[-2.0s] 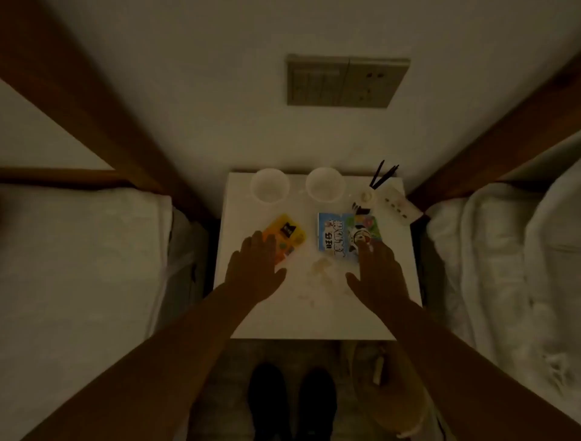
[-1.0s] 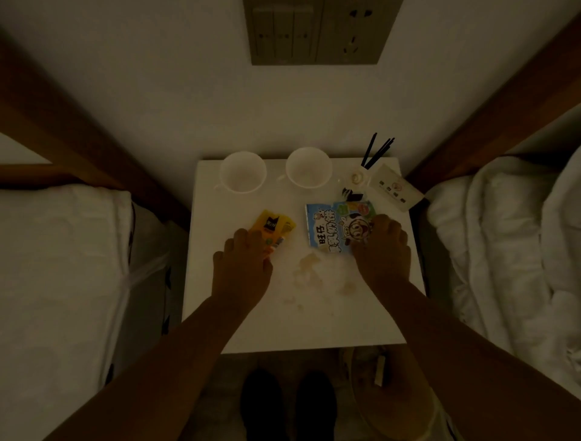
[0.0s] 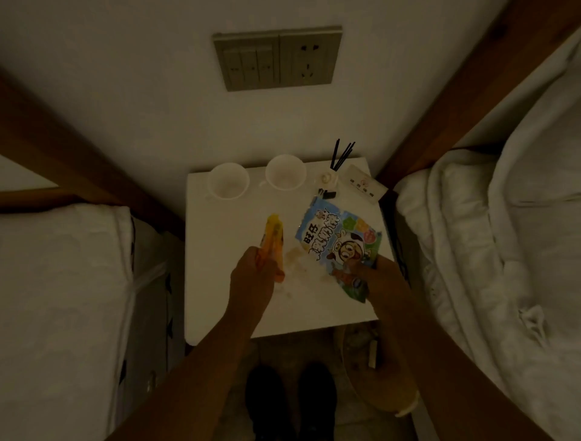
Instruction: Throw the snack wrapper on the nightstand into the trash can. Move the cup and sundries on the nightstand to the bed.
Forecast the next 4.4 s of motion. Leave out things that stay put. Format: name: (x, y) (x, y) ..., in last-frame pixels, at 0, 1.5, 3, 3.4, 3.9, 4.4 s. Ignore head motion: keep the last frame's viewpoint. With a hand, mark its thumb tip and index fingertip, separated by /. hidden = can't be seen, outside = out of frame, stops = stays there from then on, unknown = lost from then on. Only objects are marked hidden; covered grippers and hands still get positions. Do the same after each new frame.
blue cartoon snack wrapper: (339, 246) (382, 354) hidden hidden hidden hidden
white cup: (229, 182) (229, 182) (229, 182) (229, 182) (145, 260) outside
white cup: (285, 173) (285, 173) (285, 173) (285, 173) (204, 223) outside
left hand: (273, 251)/(274, 259) (376, 362)/(372, 368) (242, 194)/(230, 179) (248, 199)/(234, 154) (176, 267)/(135, 241) outside
right hand: (346, 263)/(346, 253) (395, 372)/(383, 371) (264, 203)/(271, 176) (266, 190)/(271, 145) (195, 242)/(189, 212) outside

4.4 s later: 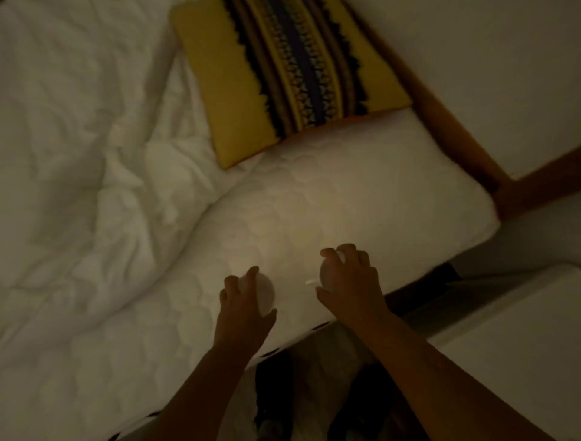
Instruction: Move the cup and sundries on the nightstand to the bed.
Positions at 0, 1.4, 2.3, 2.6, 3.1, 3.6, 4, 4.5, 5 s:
white cup: (258, 293) (188, 289) stops
white cup: (334, 273) (247, 264) stops
reed diffuser with white rose: outside outside outside outside outside (498, 295) (366, 239) (304, 243) (306, 246)
small white sign card: outside outside outside outside outside (570, 323) (419, 235) (346, 221) (355, 220)
left hand: (279, 311)/(254, 267) (307, 301)/(301, 264) outside outside outside (504, 319)/(505, 295) (377, 250)/(374, 235) (317, 246)/(304, 233) (312, 256)/(291, 233)
right hand: (317, 287)/(323, 252) (339, 304)/(363, 270) outside outside outside (579, 327)/(577, 304) (428, 234)/(422, 231) (363, 218)/(349, 215) (364, 230)/(362, 203)

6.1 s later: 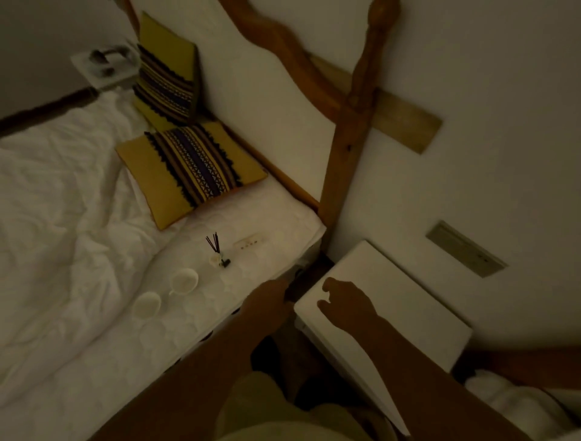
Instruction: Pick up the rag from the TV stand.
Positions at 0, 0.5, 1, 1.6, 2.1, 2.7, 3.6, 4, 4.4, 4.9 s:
left hand: (291, 299)/(285, 286) (183, 336)/(173, 319) outside unknown
right hand: (318, 299)/(324, 284) (197, 334)/(203, 319) outside outside unknown

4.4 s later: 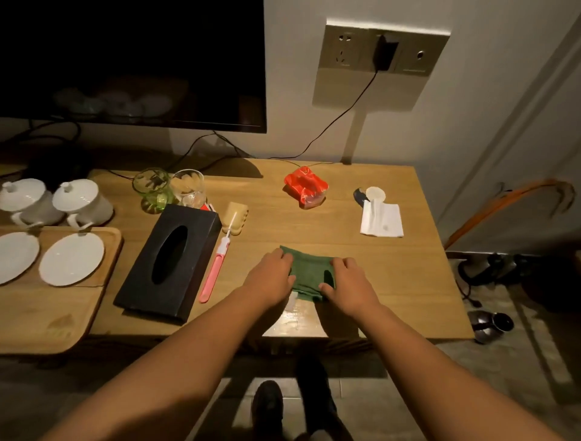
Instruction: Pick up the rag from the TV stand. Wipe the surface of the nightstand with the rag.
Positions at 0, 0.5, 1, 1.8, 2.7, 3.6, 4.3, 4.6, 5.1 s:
green rag: (309, 273) (308, 283) (195, 378) hidden hidden hidden hidden hidden hidden
left hand: (294, 275)/(292, 258) (297, 269)/(295, 261) (186, 394)/(177, 390) unknown
right hand: (320, 284)/(332, 262) (317, 277)/(318, 266) (199, 373)/(195, 363) unknown

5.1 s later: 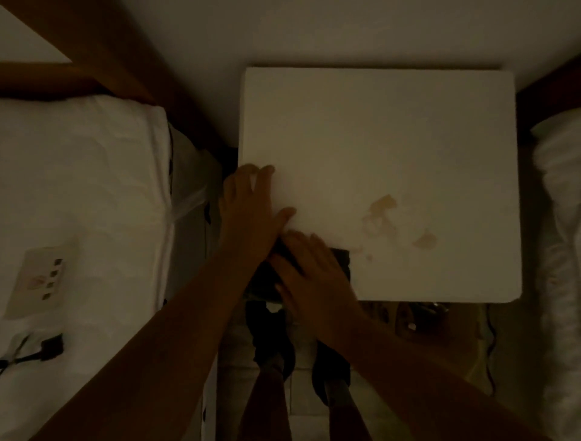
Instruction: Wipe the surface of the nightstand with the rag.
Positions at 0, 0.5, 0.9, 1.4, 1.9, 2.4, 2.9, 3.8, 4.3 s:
green rag: (301, 271) (365, 204) (487, 200) (427, 260) (297, 267) (338, 218) (471, 234) (282, 268) (237, 280)
left hand: (293, 206)/(269, 168) (312, 171)/(284, 139) (313, 174)/(283, 139) (313, 173)/(283, 140) (319, 171)/(283, 136) (313, 166)/(284, 134) (316, 172)/(283, 135) (260, 200)/(239, 170) (234, 274)/(221, 264)
right hand: (282, 276)/(274, 247) (338, 199)/(353, 159) (469, 191)/(496, 158) (405, 247)/(431, 215) (244, 262)/(261, 220) (302, 214)/(318, 173) (452, 224)/(480, 190) (232, 278)/(235, 230) (252, 275)/(244, 248)

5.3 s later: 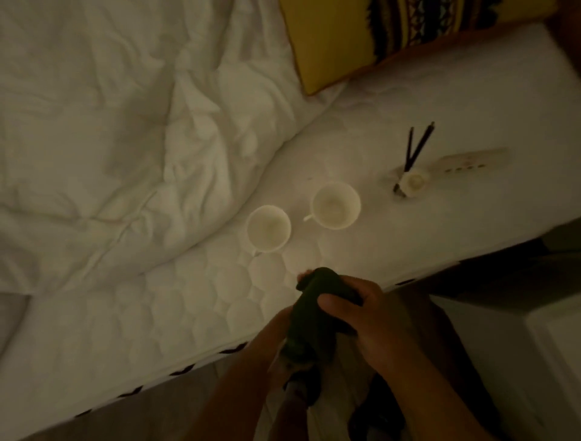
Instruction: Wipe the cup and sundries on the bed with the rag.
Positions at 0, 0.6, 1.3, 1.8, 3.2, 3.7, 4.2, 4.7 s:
white cup: (269, 228) (269, 228) (239, 250) (245, 261) (277, 261) (257, 233) (257, 239) (257, 239)
white cup: (335, 206) (335, 206) (335, 206) (335, 206) (335, 206) (335, 206) (335, 206) (340, 230)
green rag: (318, 314) (308, 297) (261, 254) (283, 255) (306, 258) (293, 310) (345, 293) (383, 257)
left hand: (311, 330)/(314, 326) (297, 247)/(276, 197) (245, 222)/(255, 243) (242, 231)/(254, 216) (288, 221)/(286, 227) (283, 247)/(258, 209) (347, 232)/(333, 176) (357, 203)/(356, 201)
right hand: (317, 301)/(310, 275) (310, 290)/(322, 267) (256, 213)/(256, 226) (266, 212)/(265, 231) (298, 216)/(296, 224) (285, 289)/(298, 280) (347, 266)/(358, 262) (382, 241)/(391, 236)

